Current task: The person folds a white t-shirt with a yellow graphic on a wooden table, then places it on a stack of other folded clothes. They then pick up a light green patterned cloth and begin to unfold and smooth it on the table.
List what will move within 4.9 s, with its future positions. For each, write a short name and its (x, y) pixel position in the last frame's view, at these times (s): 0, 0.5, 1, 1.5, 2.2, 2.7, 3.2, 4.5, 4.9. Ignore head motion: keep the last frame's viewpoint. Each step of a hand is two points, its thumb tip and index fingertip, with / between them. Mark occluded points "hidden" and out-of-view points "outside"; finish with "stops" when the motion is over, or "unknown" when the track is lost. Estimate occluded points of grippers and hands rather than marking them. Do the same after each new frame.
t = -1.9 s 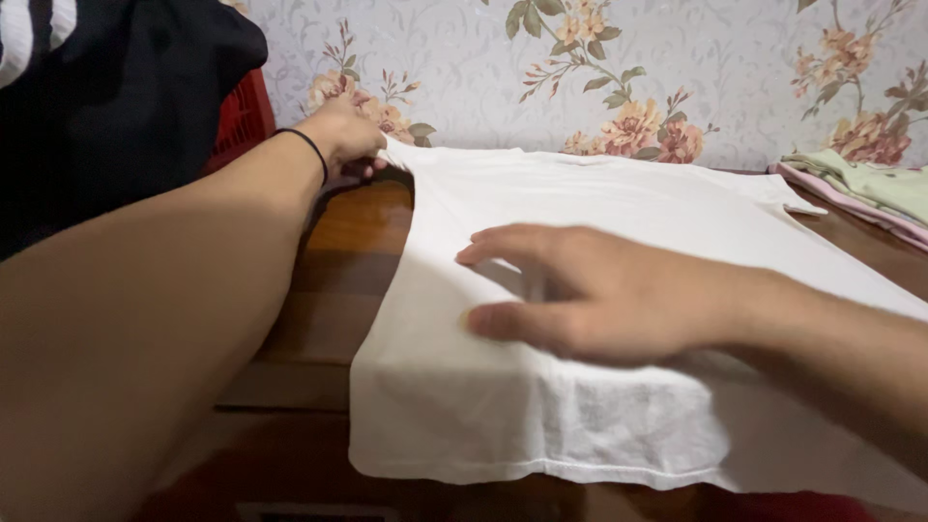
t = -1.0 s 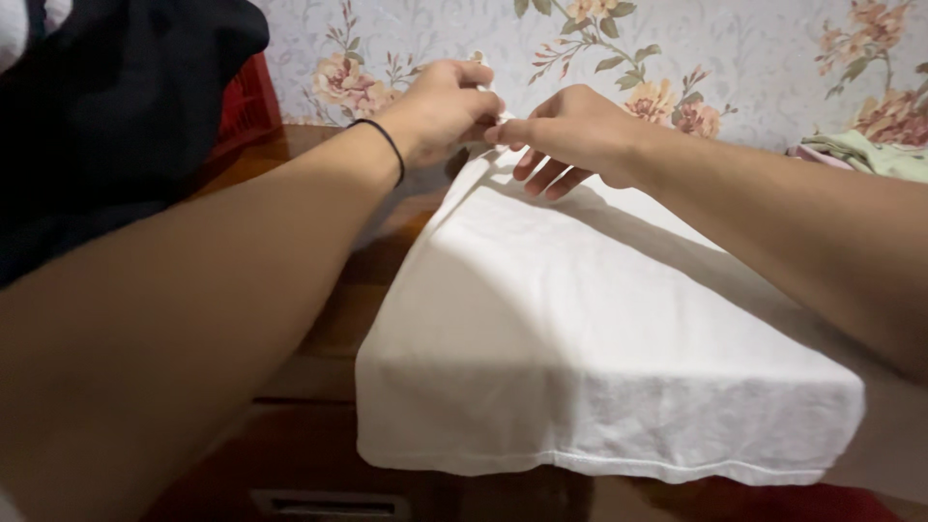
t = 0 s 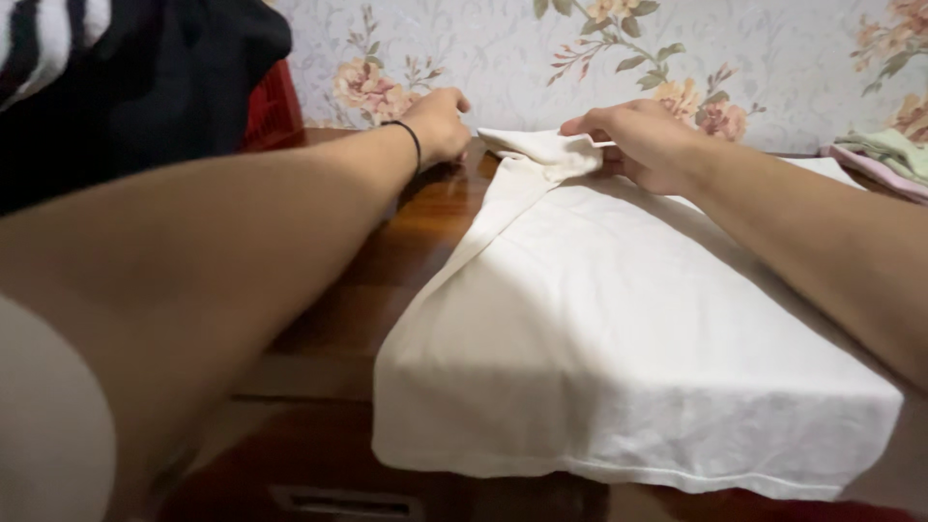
white t-shirt with yellow graphic: (638, 268) (642, 265) (652, 269) (664, 278) (681, 275) (669, 273) (674, 278) (685, 290) (673, 285)
left hand: (458, 135)/(463, 115) (517, 101)/(513, 87) (489, 283)/(464, 270) (589, 309)/(578, 285) (513, 125)/(515, 134) (503, 113)/(507, 120) (540, 131)/(544, 140) (540, 116)/(533, 111) (538, 134)/(538, 125)
right hand: (578, 125)/(563, 134) (606, 128)/(602, 130) (615, 146)/(615, 146) (621, 137)/(618, 138) (652, 131)/(644, 133) (597, 144)/(574, 90) (578, 161)/(594, 166) (578, 182)/(588, 167) (573, 173)/(584, 169)

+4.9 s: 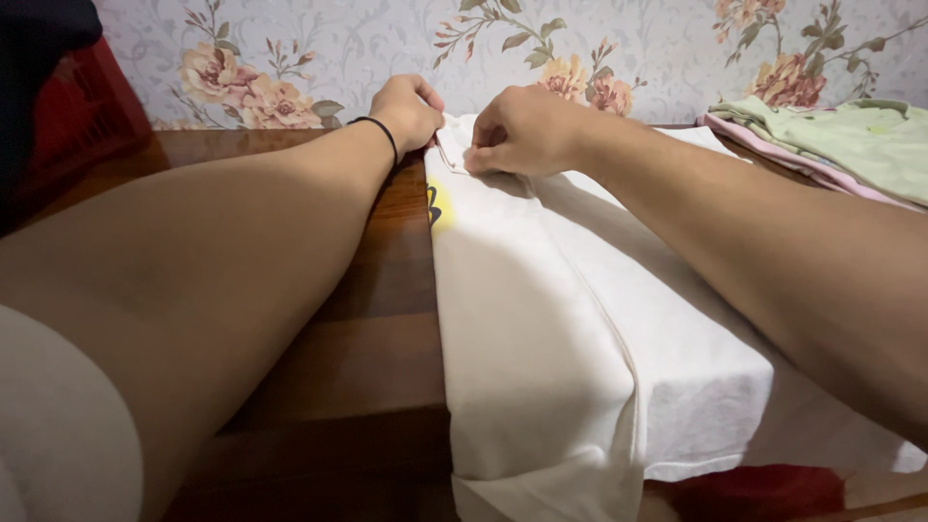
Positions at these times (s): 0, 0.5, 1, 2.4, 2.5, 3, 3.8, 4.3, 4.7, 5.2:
white t-shirt with yellow graphic: (583, 264) (587, 264) (569, 260) (609, 275) (608, 276) (641, 268) (505, 249) (476, 257) (476, 260) (540, 258)
left hand: (438, 122)/(437, 112) (449, 120)/(445, 121) (459, 102)/(461, 95) (504, 487)/(492, 485) (509, 493)/(497, 491) (613, 330)/(587, 329) (447, 175)/(417, 154) (433, 150)/(410, 144) (437, 166)/(400, 166) (401, 170)/(361, 149)
right hand: (475, 163)/(486, 158) (466, 154)/(484, 154) (463, 46)/(467, 77) (464, 233)/(472, 211) (464, 234)/(472, 212) (544, 163)/(528, 133) (605, 181)/(598, 170) (627, 176)/(683, 183) (545, 276)/(564, 218) (599, 222)/(619, 179)

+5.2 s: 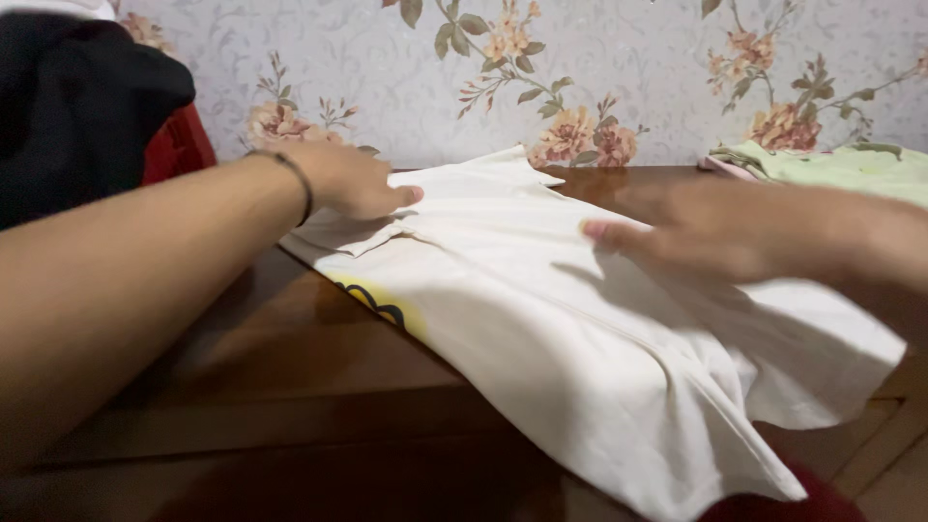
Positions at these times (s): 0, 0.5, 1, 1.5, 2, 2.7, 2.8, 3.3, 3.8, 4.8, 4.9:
white t-shirt with yellow graphic: (551, 276) (538, 234) (507, 222) (520, 235) (529, 239) (529, 237) (531, 240) (538, 246) (541, 251) (514, 262) (510, 259)
left hand: (425, 196)/(389, 179) (415, 207)/(375, 200) (388, 201)/(329, 202) (337, 154)/(326, 152) (341, 143)/(325, 144) (330, 150)/(334, 152) (333, 187)/(337, 189) (365, 209)/(342, 196) (375, 177)/(359, 166) (376, 200)/(374, 198) (361, 205)/(366, 204)
right hand: (602, 239)/(622, 203) (593, 255)/(592, 213) (629, 228)/(639, 197) (598, 170)/(594, 156) (669, 161)/(670, 159) (713, 171)/(713, 177) (722, 179)/(726, 189) (735, 180)/(749, 186) (721, 165)/(722, 179) (396, 208)/(407, 199) (392, 207)/(405, 207)

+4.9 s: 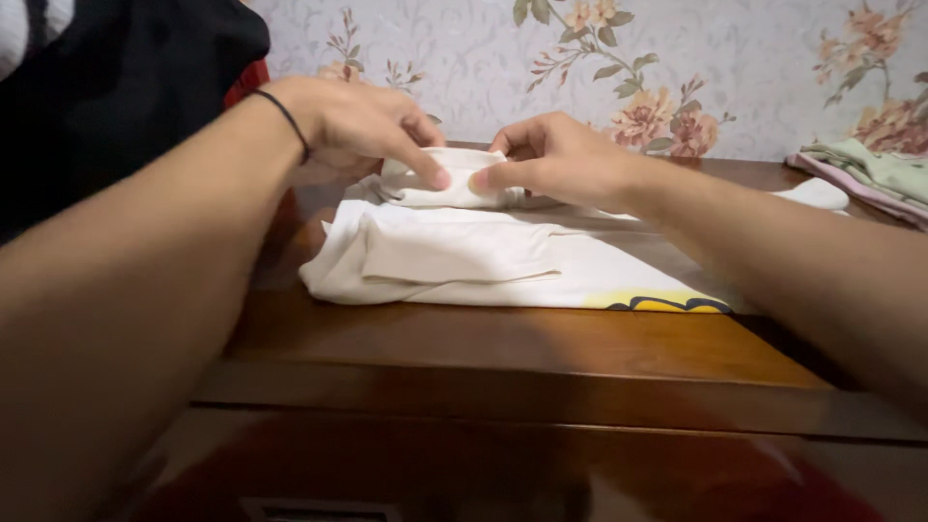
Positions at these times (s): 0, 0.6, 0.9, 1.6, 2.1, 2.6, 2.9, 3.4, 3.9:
white t-shirt with yellow graphic: (594, 251) (597, 260) (600, 264) (624, 251) (624, 248) (628, 252) (629, 254) (602, 244) (613, 242)
left hand: (443, 180)/(445, 180) (418, 183)/(410, 185) (412, 180)/(406, 179) (539, 175)/(541, 168) (550, 212)/(547, 204) (546, 214)/(555, 201) (543, 216)/(544, 213) (547, 225)/(531, 199) (510, 211)/(517, 164)
right hand: (475, 185)/(484, 187) (503, 183)/(505, 179) (508, 174)/(512, 167) (708, 146)/(707, 142) (806, 235)/(790, 201) (874, 243)/(864, 225) (870, 244)/(869, 236) (703, 240)/(699, 206) (697, 279)/(732, 243)

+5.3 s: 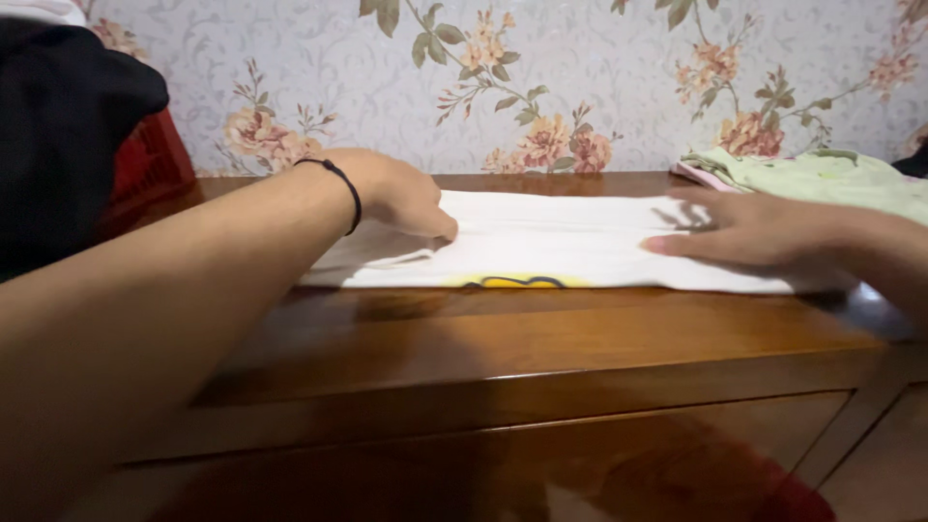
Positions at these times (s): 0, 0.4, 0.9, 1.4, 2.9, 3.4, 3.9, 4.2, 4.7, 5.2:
white t-shirt with yellow graphic: (529, 236) (512, 230) (530, 236) (545, 232) (520, 236) (522, 236) (524, 231) (505, 254) (524, 264) (523, 236)
left hand: (439, 237)/(412, 230) (405, 227)/(389, 185) (420, 236)/(399, 205) (412, 245)/(393, 203) (438, 176)/(436, 170) (435, 170)/(443, 168) (420, 189)/(424, 165) (440, 163)/(422, 155) (513, 251)/(507, 209) (478, 206)/(461, 189)
right hand: (661, 239)/(677, 212) (697, 203)/(742, 227) (696, 199)/(725, 195) (724, 186)/(746, 176) (453, 284)/(485, 240) (479, 236)/(474, 229) (558, 246)/(572, 213) (545, 196)/(538, 182) (520, 202)/(513, 187) (526, 195)/(525, 180)

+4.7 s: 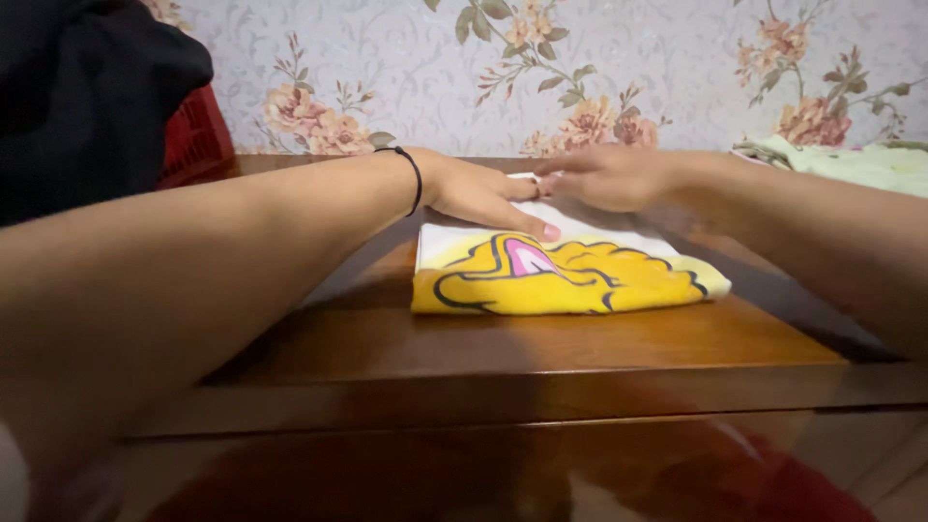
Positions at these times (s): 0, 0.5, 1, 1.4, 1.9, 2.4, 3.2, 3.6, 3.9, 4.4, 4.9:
white t-shirt with yellow graphic: (558, 246) (556, 218) (550, 212) (543, 211) (547, 212) (546, 216) (546, 219) (546, 218) (550, 215) stops
left hand: (549, 232)/(542, 190) (511, 186)/(493, 168) (482, 164)/(462, 145) (423, 168)/(398, 171) (434, 149)/(430, 153) (436, 174)/(435, 174) (455, 158)/(465, 149) (464, 160)/(471, 158) (459, 161)/(469, 150) (453, 160)/(452, 119) (548, 202)/(526, 168)
right hand: (555, 183)/(548, 168) (560, 177)/(558, 161) (571, 163)/(569, 157) (586, 176)/(614, 178) (593, 163)/(610, 161) (602, 176)/(616, 179) (596, 163)/(608, 174) (596, 150)/(596, 156) (594, 149)/(595, 151) (607, 154)/(613, 117) (541, 186)/(545, 168)

